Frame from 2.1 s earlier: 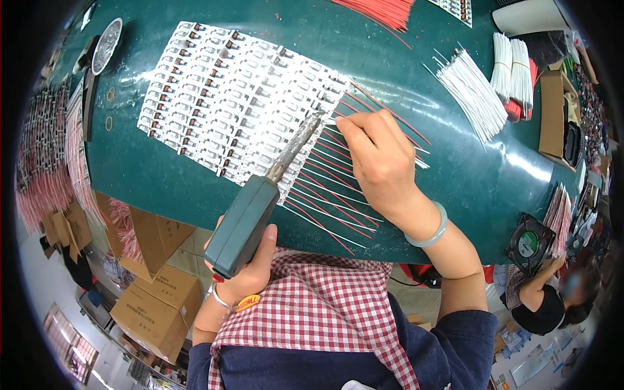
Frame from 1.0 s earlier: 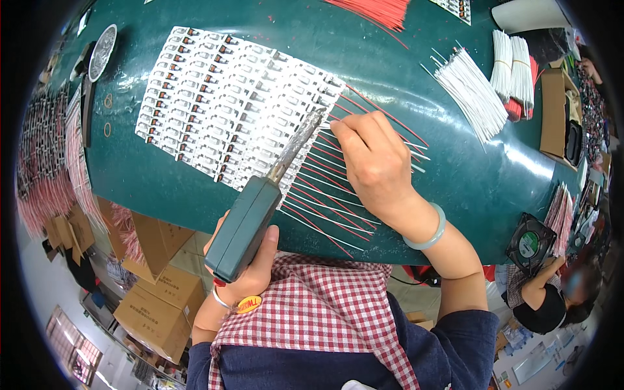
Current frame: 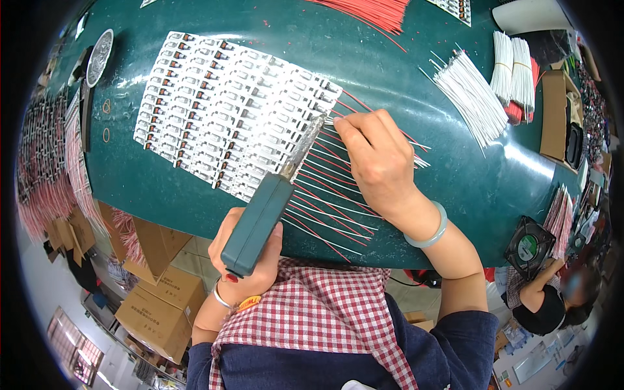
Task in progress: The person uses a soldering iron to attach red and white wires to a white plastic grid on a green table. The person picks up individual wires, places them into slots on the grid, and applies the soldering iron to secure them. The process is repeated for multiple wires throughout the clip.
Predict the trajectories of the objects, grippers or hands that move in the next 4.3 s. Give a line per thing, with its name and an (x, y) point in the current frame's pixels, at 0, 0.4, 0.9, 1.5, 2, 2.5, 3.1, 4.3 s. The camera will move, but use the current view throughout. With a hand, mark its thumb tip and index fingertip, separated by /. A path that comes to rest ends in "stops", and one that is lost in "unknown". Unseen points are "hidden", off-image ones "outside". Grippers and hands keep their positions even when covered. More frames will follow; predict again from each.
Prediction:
dark green soldering gun: (265, 208) (255, 211) (265, 199) (266, 201) (258, 199) (272, 189) (245, 194) (217, 186)
small bunch of white wires: (375, 141) (377, 142) (378, 136) (379, 135) (383, 131) (383, 128) (384, 127) (459, 93)
left hand: (272, 231)/(266, 220) (272, 231)/(264, 216) (277, 221)/(269, 207) (276, 225)/(269, 214) (274, 224)/(267, 207) (282, 213)/(276, 199) (273, 219)/(262, 202) (247, 216)/(224, 184)
right hand: (348, 142)/(344, 122) (348, 143)/(344, 124) (354, 136)/(349, 115) (354, 136)/(349, 115) (356, 133)/(353, 112) (360, 129)/(356, 107) (359, 129)/(355, 106) (437, 76)/(437, 66)

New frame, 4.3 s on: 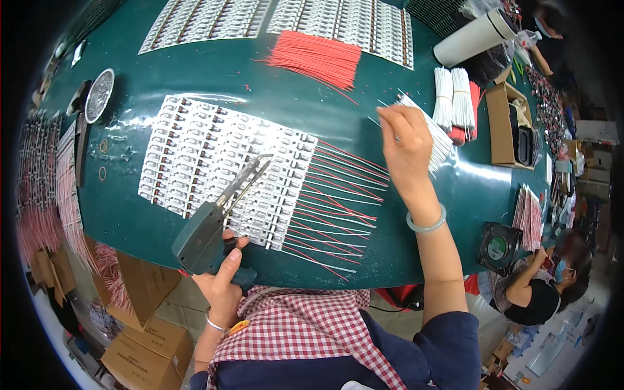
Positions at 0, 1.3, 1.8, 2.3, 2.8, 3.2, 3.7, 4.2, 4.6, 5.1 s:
dark green soldering gun: (208, 225) (168, 216) (198, 203) (224, 195) (232, 193) (218, 198) (214, 206) (224, 205) (224, 206) (219, 210)
small bunch of red wires: hidden (326, 81) (325, 133) (321, 135) (319, 136) (320, 136) (318, 144) stops
left hand: (235, 251)/(213, 224) (198, 242)/(178, 212) (220, 232)/(204, 207) (238, 219)/(228, 206) (242, 218)/(232, 208) (236, 223)/(228, 214) (234, 232)/(224, 220) stops
right hand: (384, 119)/(382, 111) (314, 102)/(310, 102) (307, 136)/(293, 127) (302, 144)/(291, 128) (302, 144)/(290, 126) (302, 145)/(290, 128) (300, 155)/(289, 133) (298, 157)/(286, 136) stops

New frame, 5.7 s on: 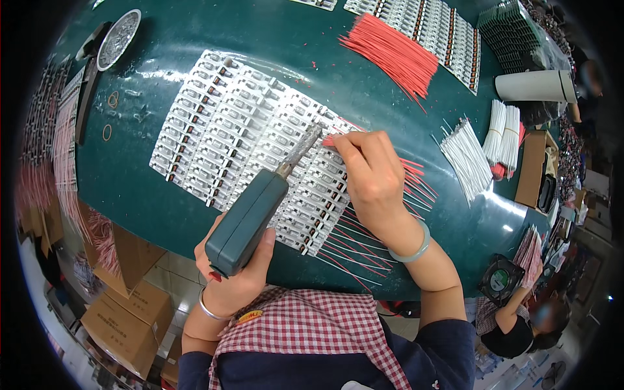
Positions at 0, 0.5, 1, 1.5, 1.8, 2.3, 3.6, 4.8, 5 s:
dark green soldering gun: (254, 206) (262, 207) (253, 209) (248, 217) (256, 217) (253, 220) (248, 228) (251, 234) (249, 233)
small bunch of red wires: (372, 156) (371, 157) (370, 158) (368, 166) (366, 167) (366, 167) (360, 177) (357, 186) (357, 185)
left hand: (269, 233)/(260, 217) (271, 233)/(264, 221) (269, 236)/(260, 223) (264, 244)/(255, 228) (268, 244)/(260, 230) (267, 245)/(258, 233) (260, 254)/(253, 241) (259, 258)/(252, 248) (257, 258)/(250, 249)
right hand: (346, 158)/(342, 139) (345, 163)/(341, 139) (343, 162)/(341, 141) (342, 171)/(339, 149) (341, 171)/(336, 148) (341, 171)/(336, 148) (336, 179)/(330, 157) (331, 189)/(325, 168) (331, 189)/(325, 167)

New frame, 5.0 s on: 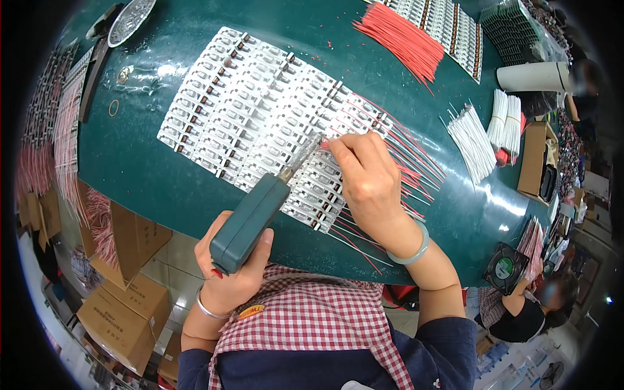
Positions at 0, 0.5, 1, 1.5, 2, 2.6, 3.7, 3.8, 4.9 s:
dark green soldering gun: (257, 208) (242, 218) (253, 218) (250, 219) (240, 227) (251, 225) (240, 233) (241, 233) (230, 240)
small bunch of red wires: (370, 161) (369, 166) (365, 170) (364, 171) (363, 177) (359, 181) (353, 189) (352, 188) (350, 196)
left hand: (265, 234)/(258, 224) (260, 241)/(251, 226) (262, 242)/(256, 231) (260, 243)/(254, 233) (255, 250)/(247, 236) (259, 248)/(251, 236) (251, 257)/(245, 244) (251, 258)/(245, 244) (246, 261)/(237, 246)
right hand: (343, 165)/(338, 141) (344, 169)/(338, 146) (341, 171)/(335, 150) (339, 172)/(335, 151) (339, 178)/(336, 156) (334, 181)/(327, 159) (327, 185)/(321, 169) (327, 185)/(321, 168) (325, 192)/(318, 175)

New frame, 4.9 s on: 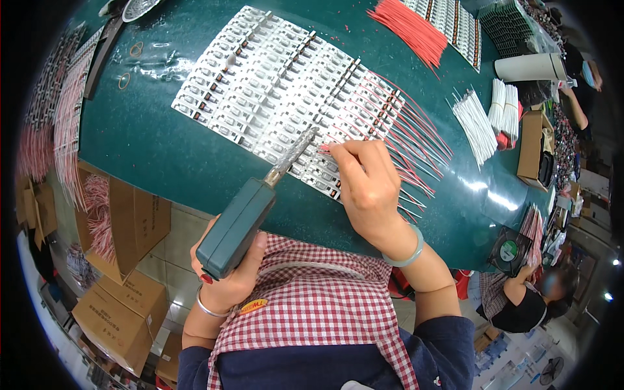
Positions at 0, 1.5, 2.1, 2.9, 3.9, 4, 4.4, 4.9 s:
dark green soldering gun: (245, 214) (243, 222) (252, 222) (238, 230) (239, 234) (236, 235) (236, 237) (242, 238)
small bunch of red wires: (369, 168) (360, 178) (359, 178) (357, 183) (354, 185) (355, 184) (353, 192) (350, 193)
left hand: (260, 237)/(251, 221) (258, 247)/(250, 230) (261, 245)/(255, 234) (251, 252)/(244, 235) (253, 256)/(245, 243) (251, 258)/(243, 242) (251, 261)/(243, 245) (253, 261)/(246, 251)
right hand: (343, 166)/(338, 146) (336, 173)/(331, 156) (334, 173)/(330, 155) (333, 177)/(325, 164) (331, 181)/(324, 164) (332, 181)/(324, 165) (327, 183)/(321, 172) (324, 184)/(319, 172)

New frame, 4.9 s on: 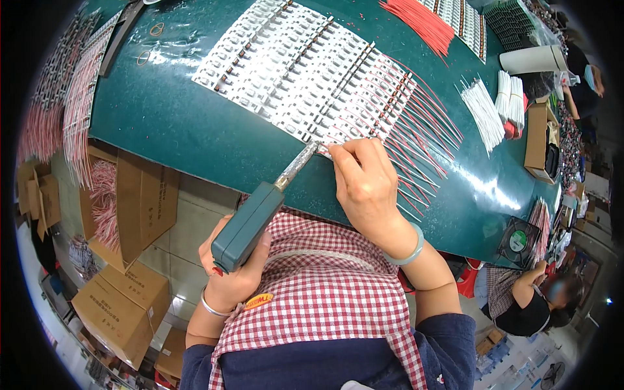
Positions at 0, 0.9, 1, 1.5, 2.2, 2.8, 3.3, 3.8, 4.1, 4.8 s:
dark green soldering gun: (255, 213) (211, 190) (211, 189) (217, 174) (216, 179) (205, 198) (241, 223) (253, 220) stops
small bunch of red wires: (366, 169) (426, 72) (428, 34) hidden hidden hidden hidden hidden hidden hidden
small bunch of white wires: hidden hidden hidden (479, 113) (485, 105) (414, 141) (367, 169) (368, 171) (368, 172) (373, 167)
left hand: (266, 238)/(259, 227) (241, 219)/(221, 193) (243, 218)/(223, 191) (244, 203)/(226, 176) (245, 208)/(227, 182) (238, 224)/(218, 196) (260, 242)/(249, 228) stops
right hand: (340, 161)/(336, 147) (393, 55)/(392, 46) (409, 30)/(407, 21) (473, 114)/(475, 108) (477, 99)/(476, 95) (400, 134)/(391, 119) (353, 171)/(339, 152) (352, 172)/(341, 154) (352, 172)/(341, 154) (354, 168)/(347, 149)

